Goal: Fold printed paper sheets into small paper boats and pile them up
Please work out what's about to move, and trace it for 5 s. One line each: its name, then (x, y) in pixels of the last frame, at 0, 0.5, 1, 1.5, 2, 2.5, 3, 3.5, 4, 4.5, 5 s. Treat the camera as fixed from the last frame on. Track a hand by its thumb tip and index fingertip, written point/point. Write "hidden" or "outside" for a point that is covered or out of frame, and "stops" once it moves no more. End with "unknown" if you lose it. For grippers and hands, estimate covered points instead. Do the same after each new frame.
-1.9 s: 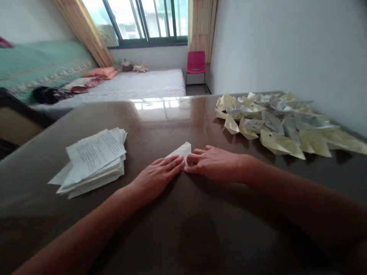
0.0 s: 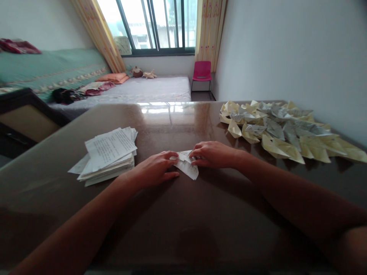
left hand: (176, 174)/(181, 164) (170, 166)/(182, 162) (177, 168)/(179, 168) (176, 168)/(179, 167) (176, 169)/(180, 166) (176, 168)/(176, 168) (174, 168)/(176, 168) (182, 168)/(180, 162) (179, 163)/(181, 163) (175, 155)/(177, 155) (177, 152)/(178, 150)
right hand: (194, 165)/(191, 160) (196, 165)/(188, 163) (191, 170)/(192, 165) (186, 171)/(191, 165) (203, 170)/(195, 165) (191, 170)/(192, 164) (190, 171)/(192, 166) (191, 163)/(191, 163) (195, 160)/(196, 162) (198, 157)/(197, 159) (198, 158)/(194, 153)

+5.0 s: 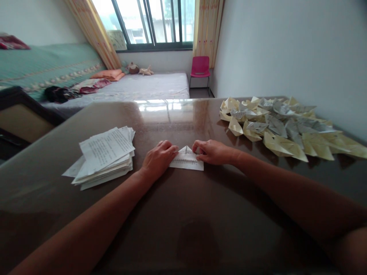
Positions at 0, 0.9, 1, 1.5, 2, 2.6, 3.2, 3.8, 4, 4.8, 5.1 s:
left hand: (176, 152)/(178, 150) (182, 167)/(185, 159) (180, 166)/(183, 159) (177, 159)/(174, 161) (180, 160)/(182, 151) (182, 156)/(184, 144) (176, 147)/(173, 148) (179, 164)/(183, 163) (179, 166)/(180, 168) (177, 159)/(171, 163) (177, 160)/(172, 159)
right hand: (199, 158)/(194, 152) (203, 166)/(201, 166) (204, 168)/(203, 168) (198, 155)/(199, 154) (192, 161)/(195, 155) (192, 153)/(188, 150) (185, 161)/(188, 151) (196, 159)/(193, 159) (201, 157)/(196, 161) (198, 150)/(198, 151) (200, 152)/(199, 149)

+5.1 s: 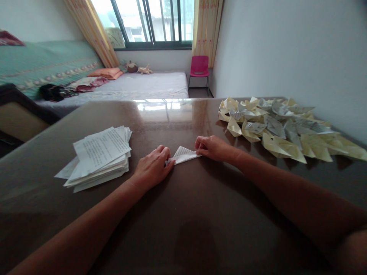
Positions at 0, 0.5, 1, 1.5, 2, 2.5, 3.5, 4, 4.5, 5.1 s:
folded white printed paper: (183, 155) (186, 154) (185, 155) (187, 154) (194, 154) (194, 156) (195, 155) (195, 154) (195, 151) (193, 151)
left hand: (174, 161)/(169, 160) (180, 167)/(190, 160) (172, 167)/(179, 164) (180, 164)/(176, 166) (194, 160)/(190, 160) (194, 160)/(195, 159) (195, 160)/(193, 158) (191, 159)/(189, 158) (193, 156)/(191, 156) (190, 154)/(189, 155)
right hand: (198, 153)/(197, 150) (197, 151)/(194, 152) (208, 159)/(208, 159) (200, 157)/(198, 154) (201, 146)/(201, 150) (201, 156)/(197, 155) (203, 153)/(197, 154) (203, 155)/(198, 153) (200, 152)/(195, 150) (197, 151)/(196, 151)

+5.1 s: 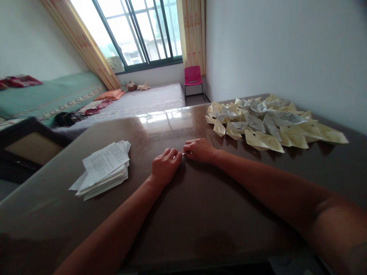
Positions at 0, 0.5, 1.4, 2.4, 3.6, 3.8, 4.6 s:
folded white printed paper: (183, 154) (181, 155) (183, 168) (178, 162) (183, 163) stops
left hand: (179, 158)/(180, 159) (179, 159)/(180, 159) (176, 159)/(183, 156) (166, 159)/(170, 153) (182, 161)/(181, 162) stops
right hand: (186, 154)/(186, 154) (183, 156)/(187, 162) (187, 151)/(187, 154) (188, 157)/(185, 156) (194, 156)/(188, 153) (194, 153)/(190, 152) (190, 153)/(188, 156)

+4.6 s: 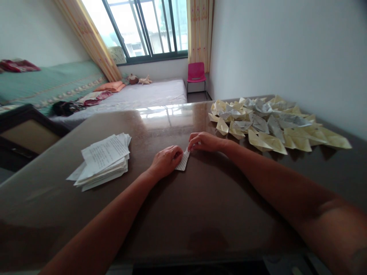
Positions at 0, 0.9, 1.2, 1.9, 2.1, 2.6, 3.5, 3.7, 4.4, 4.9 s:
folded white printed paper: (183, 160) (185, 158) (189, 157) (187, 155) hidden hidden (181, 155) (180, 154) (177, 149) (177, 149)
left hand: (182, 155)/(182, 155) (189, 161)/(187, 157) (187, 164)/(187, 158) (184, 158)/(183, 159) (184, 158)/(181, 158) (183, 156)/(180, 158) (189, 161)/(194, 159) (188, 161)/(194, 159) (178, 145)/(176, 148) (178, 149)/(177, 152)
right hand: (192, 149)/(189, 152) (194, 151)/(189, 154) (193, 152)/(188, 153) (190, 154)/(185, 155) (188, 153)/(185, 154) (185, 152)/(187, 153) (186, 150)/(188, 157) (187, 153)/(185, 156) (181, 153)/(181, 151) (179, 152)/(178, 147)

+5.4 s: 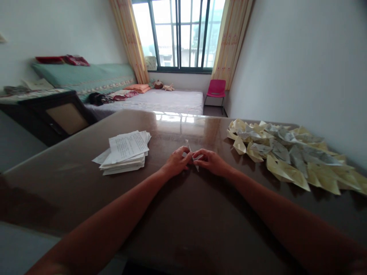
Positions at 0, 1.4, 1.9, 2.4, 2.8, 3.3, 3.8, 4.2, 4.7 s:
folded white printed paper: (191, 157) (197, 164) stops
left hand: (194, 154)/(192, 154) (191, 159)/(189, 159) (187, 164)/(190, 162) (189, 167)/(195, 167) (188, 169)/(197, 168) (192, 167)/(191, 167) (191, 171)/(198, 169) (192, 171)/(199, 170) (194, 167)/(195, 166)
right hand: (194, 164)/(193, 159) (200, 158)/(199, 152) (206, 163)/(200, 162) (208, 165)/(200, 164) (206, 157)/(196, 155) (206, 165)/(200, 168) (206, 164)/(197, 167) (204, 161)/(193, 158) (203, 169)/(198, 161)

